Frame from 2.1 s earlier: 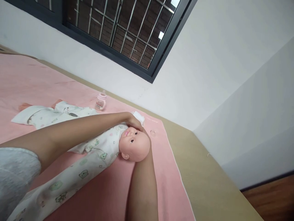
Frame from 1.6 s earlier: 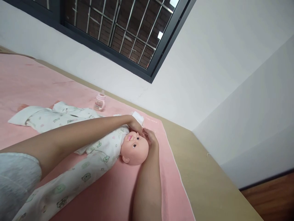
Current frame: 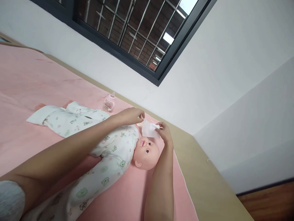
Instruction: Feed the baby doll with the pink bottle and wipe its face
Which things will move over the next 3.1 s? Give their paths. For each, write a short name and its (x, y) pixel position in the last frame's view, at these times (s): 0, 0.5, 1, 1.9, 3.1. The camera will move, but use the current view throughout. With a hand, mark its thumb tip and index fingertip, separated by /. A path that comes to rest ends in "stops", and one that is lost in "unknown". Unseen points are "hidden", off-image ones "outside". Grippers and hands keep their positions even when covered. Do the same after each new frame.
white wipe: (150, 129) (147, 121) (149, 119) (142, 132) (142, 137)
left hand: (141, 119)/(143, 118) (143, 125)/(142, 121) (152, 122)/(152, 119) (142, 132)/(140, 132) (139, 139)/(139, 139)
right hand: (156, 129)/(156, 125) (152, 120)/(150, 114) (155, 115)/(160, 106) (152, 127)/(152, 124) (148, 131)/(150, 131)

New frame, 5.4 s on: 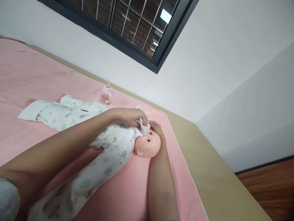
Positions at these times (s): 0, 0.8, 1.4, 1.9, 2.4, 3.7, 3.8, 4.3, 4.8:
white wipe: (143, 128) (142, 124) (142, 129) (145, 128) (147, 124) (146, 114) (145, 111) (140, 109) (155, 123)
left hand: (138, 126)/(144, 133) (135, 123)/(138, 128) (133, 125)/(142, 135) (136, 125)/(145, 134) (143, 125)/(148, 130) (140, 106)/(146, 98) (138, 105)/(143, 98) (135, 106)/(133, 108) (123, 90)/(127, 90)
right hand: (147, 122)/(150, 120) (149, 120)/(150, 121) (149, 121)/(150, 121) (149, 121)/(150, 121) (149, 123)/(150, 121) (146, 112)/(147, 107) (145, 110)/(145, 108) (141, 110)/(143, 98) (158, 120)/(164, 117)

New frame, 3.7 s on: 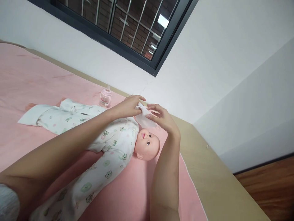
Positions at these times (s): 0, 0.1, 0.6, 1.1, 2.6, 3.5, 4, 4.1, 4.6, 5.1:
white wipe: (145, 117) (144, 114) (140, 112) (154, 125) (144, 114) stops
pink baby bottle: (106, 98) (106, 98) (106, 98) (106, 98) (106, 98) (106, 98) (108, 97) (109, 96) (118, 94) (138, 104)
clear bottle cap: hidden hidden hidden hidden hidden (159, 127) (158, 128) (159, 127) (164, 117) (156, 100)
left hand: (139, 109)/(145, 101) (138, 108)/(142, 101) (134, 109)/(132, 111) (123, 93)/(126, 93) (114, 88)/(115, 90) (105, 90)/(98, 80) (109, 100)/(107, 93) unknown
right hand: (145, 115)/(146, 110) (144, 114)/(145, 111) (140, 113)/(142, 102) (157, 122)/(163, 119) (154, 118)/(153, 114) (156, 127)/(164, 124) (158, 128)/(164, 125) (158, 128)/(164, 125) (160, 117)/(166, 113) (148, 106)/(157, 92)

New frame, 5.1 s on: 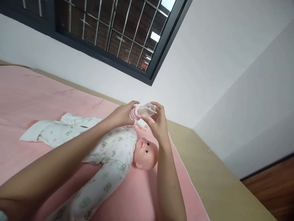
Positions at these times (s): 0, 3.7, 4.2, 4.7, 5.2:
pink baby bottle: (133, 115) (163, 135) stops
clear bottle cap: (150, 110) (169, 128) stops
right hand: (142, 116)/(150, 102) (166, 139)/(168, 135) (166, 140)/(165, 139) (167, 151)/(166, 145) (162, 160)/(161, 157)

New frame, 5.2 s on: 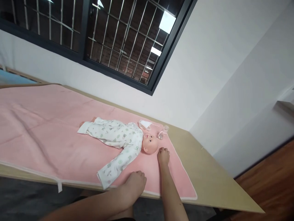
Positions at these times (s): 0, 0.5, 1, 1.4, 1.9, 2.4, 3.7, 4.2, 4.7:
pink baby bottle: (162, 133) (162, 133) (162, 133) (162, 133) (161, 133) (156, 123) (143, 120) stops
clear bottle cap: (166, 128) (166, 128) (166, 128) (166, 128) (166, 129) (165, 122) (151, 117) stops
left hand: (136, 193)/(142, 181) (134, 197)/(140, 181) (135, 198)/(141, 191) (147, 162)/(152, 153) (143, 132)/(144, 132) (146, 122)/(147, 121) (139, 123)/(143, 122) (139, 124)/(143, 124) (140, 124)/(146, 122)
right hand: (161, 151)/(160, 149) (161, 151)/(161, 149) (161, 150)/(161, 147) (168, 143)/(166, 141) (163, 128)/(168, 127) (161, 121)/(165, 119) (148, 120)/(149, 114) (147, 122)/(149, 116) (149, 122)/(150, 115)

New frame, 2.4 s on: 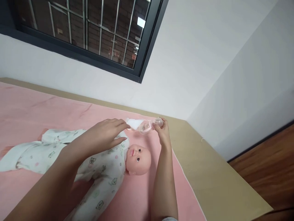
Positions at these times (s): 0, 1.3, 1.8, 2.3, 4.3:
pink baby bottle: (146, 126) (120, 133) (119, 135) (120, 134) (101, 123)
clear bottle cap: (158, 123) (132, 127) (133, 129) (136, 128) (151, 137)
left hand: (126, 134)/(129, 129) (114, 137)/(123, 132) (114, 140)/(122, 135) (116, 138)/(128, 131) (99, 116)/(96, 101)
right hand: (153, 123)/(159, 117) (125, 134)/(130, 120) (125, 137)/(128, 123) (129, 139)/(131, 122) (156, 133)/(157, 133)

